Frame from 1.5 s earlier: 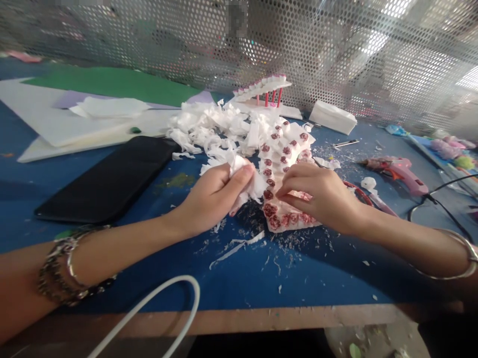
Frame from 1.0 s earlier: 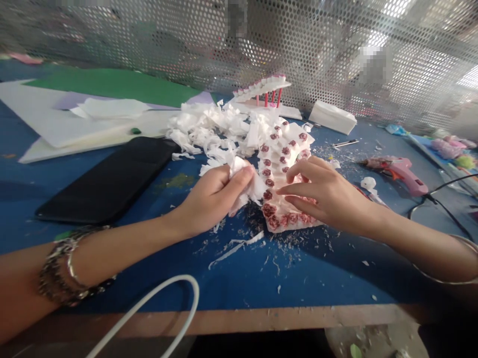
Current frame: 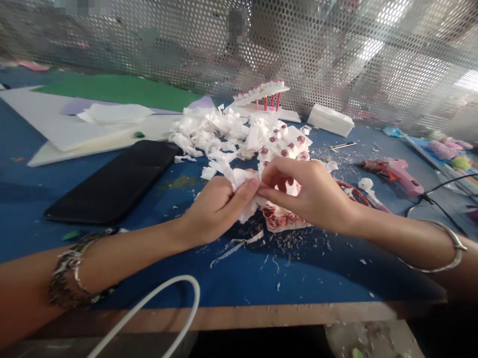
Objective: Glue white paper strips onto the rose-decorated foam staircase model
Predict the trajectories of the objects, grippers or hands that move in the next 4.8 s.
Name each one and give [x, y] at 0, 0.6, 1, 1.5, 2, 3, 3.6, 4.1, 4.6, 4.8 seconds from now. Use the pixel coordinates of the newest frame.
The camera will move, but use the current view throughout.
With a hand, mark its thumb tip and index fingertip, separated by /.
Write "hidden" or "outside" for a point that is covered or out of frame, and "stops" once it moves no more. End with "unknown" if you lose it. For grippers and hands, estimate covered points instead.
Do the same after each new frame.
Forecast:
crumpled white tissue: [245, 187] [253, 203] [238, 170] [240, 175] [240, 175] [253, 198] [257, 213] [242, 180] stops
right hand: [260, 195]/[267, 192] [276, 203]/[281, 206] [283, 193]/[279, 197] [279, 200]/[277, 201] [287, 196]/[282, 195] [269, 206]/[271, 205] [274, 205]/[278, 209] [292, 190]/[288, 193] [290, 191]/[288, 192] [296, 188]/[290, 189]

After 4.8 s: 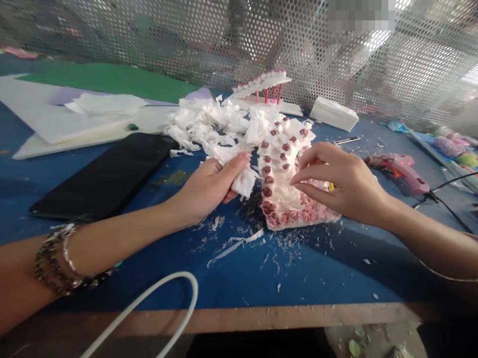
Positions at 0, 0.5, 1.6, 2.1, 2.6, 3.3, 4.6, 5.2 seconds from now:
crumpled white tissue: [240, 175] [242, 176] [235, 176] [239, 179] [239, 180] [244, 203] [227, 167] [226, 167]
left hand: [249, 155]/[234, 191] [249, 157]/[240, 194] [247, 160]/[239, 197] [253, 168]/[240, 200] [254, 170]/[241, 201] [270, 195]/[258, 225] [255, 166]/[254, 194] [255, 167]/[254, 195]
right hand: [298, 185]/[292, 186] [297, 192]/[288, 195] [293, 200]/[292, 208] [297, 187]/[298, 195] [299, 193]/[297, 199] [272, 212]/[276, 215] [301, 186]/[302, 189] [303, 189]/[301, 196]

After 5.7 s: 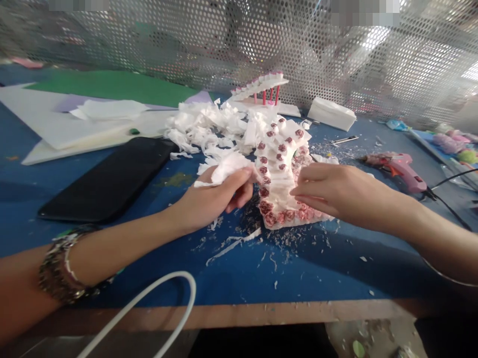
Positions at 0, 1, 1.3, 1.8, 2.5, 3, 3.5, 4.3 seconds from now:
crumpled white tissue: [228, 168] [235, 270] [227, 254] [240, 163] [240, 179] [243, 166] [241, 153] [241, 157]
pink hot glue gun: [398, 167] [398, 161] [392, 161] [392, 161] [397, 164] [397, 165] [347, 152] [324, 155]
left hand: [250, 169]/[256, 189] [227, 247]/[232, 260] [232, 221]/[227, 247] [261, 168]/[241, 185] [258, 179]/[238, 190] [255, 171]/[254, 169] [249, 161]/[254, 157] [247, 163]/[253, 157]
right hand: [302, 197]/[297, 201] [399, 171]/[409, 174] [378, 179]/[383, 181] [368, 179]/[378, 176] [408, 167]/[410, 169] [406, 174]/[412, 173] [348, 177]/[363, 147] [333, 165]/[338, 142]

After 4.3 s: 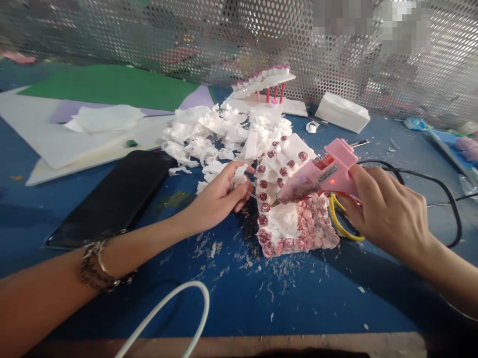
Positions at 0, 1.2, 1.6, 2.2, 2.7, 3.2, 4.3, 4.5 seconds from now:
pink hot glue gun: [329, 175] [329, 180] [334, 179] [342, 178] [324, 176] [337, 173] [327, 171] [330, 171]
right hand: [337, 191]/[345, 169] [343, 198]/[347, 175] [352, 196]/[350, 175] [356, 200]/[361, 171] [350, 191]/[344, 170] [366, 189]/[359, 168] [353, 193]/[351, 168] [363, 190]/[354, 170]

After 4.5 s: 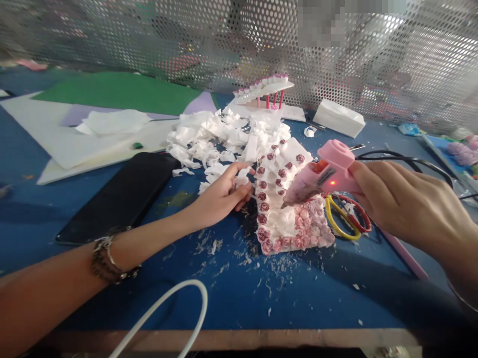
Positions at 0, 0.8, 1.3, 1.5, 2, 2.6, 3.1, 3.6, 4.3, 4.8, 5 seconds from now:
pink hot glue gun: [326, 173] [334, 174] [340, 172] [337, 171] [404, 155] [421, 192] stops
short torn tissue strip: hidden hidden hidden hidden hidden hidden hidden [331, 183] [293, 206] [277, 216] [277, 217]
left hand: [254, 183]/[254, 175] [254, 183]/[255, 174] [253, 184]/[256, 173] [253, 184]/[256, 172] [252, 182]/[255, 176] [267, 209]/[269, 219] [290, 214]/[280, 231] [264, 202]/[249, 218] [260, 180]/[248, 193] stops
right hand: [356, 190]/[348, 171] [360, 194]/[356, 173] [365, 191]/[361, 170] [365, 189]/[359, 171] [397, 188]/[422, 155] [383, 191]/[383, 167] [308, 223]/[293, 219] [353, 172]/[343, 168] [278, 209]/[273, 210] [282, 219]/[275, 207] [283, 214]/[274, 207]

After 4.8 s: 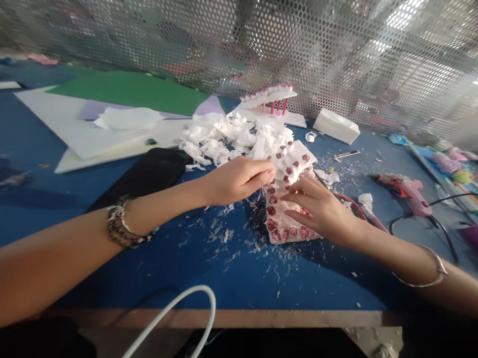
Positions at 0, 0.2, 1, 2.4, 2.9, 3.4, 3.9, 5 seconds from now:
small torn tissue piece: hidden hidden hidden [332, 175] [285, 197] [288, 199] [287, 203] hidden
left hand: [272, 176]/[261, 188] [272, 176]/[260, 189] [288, 181]/[295, 153] [293, 197]/[287, 206] [280, 187]/[276, 191] [280, 184]/[275, 190] [281, 187]/[277, 191] [289, 211]/[285, 219]
right hand: [289, 211]/[282, 201] [290, 207]/[281, 201] [285, 197]/[282, 173] [334, 171]/[333, 170] [298, 201]/[293, 206] [301, 199]/[292, 197] [302, 203]/[291, 201] [330, 157]/[328, 160]

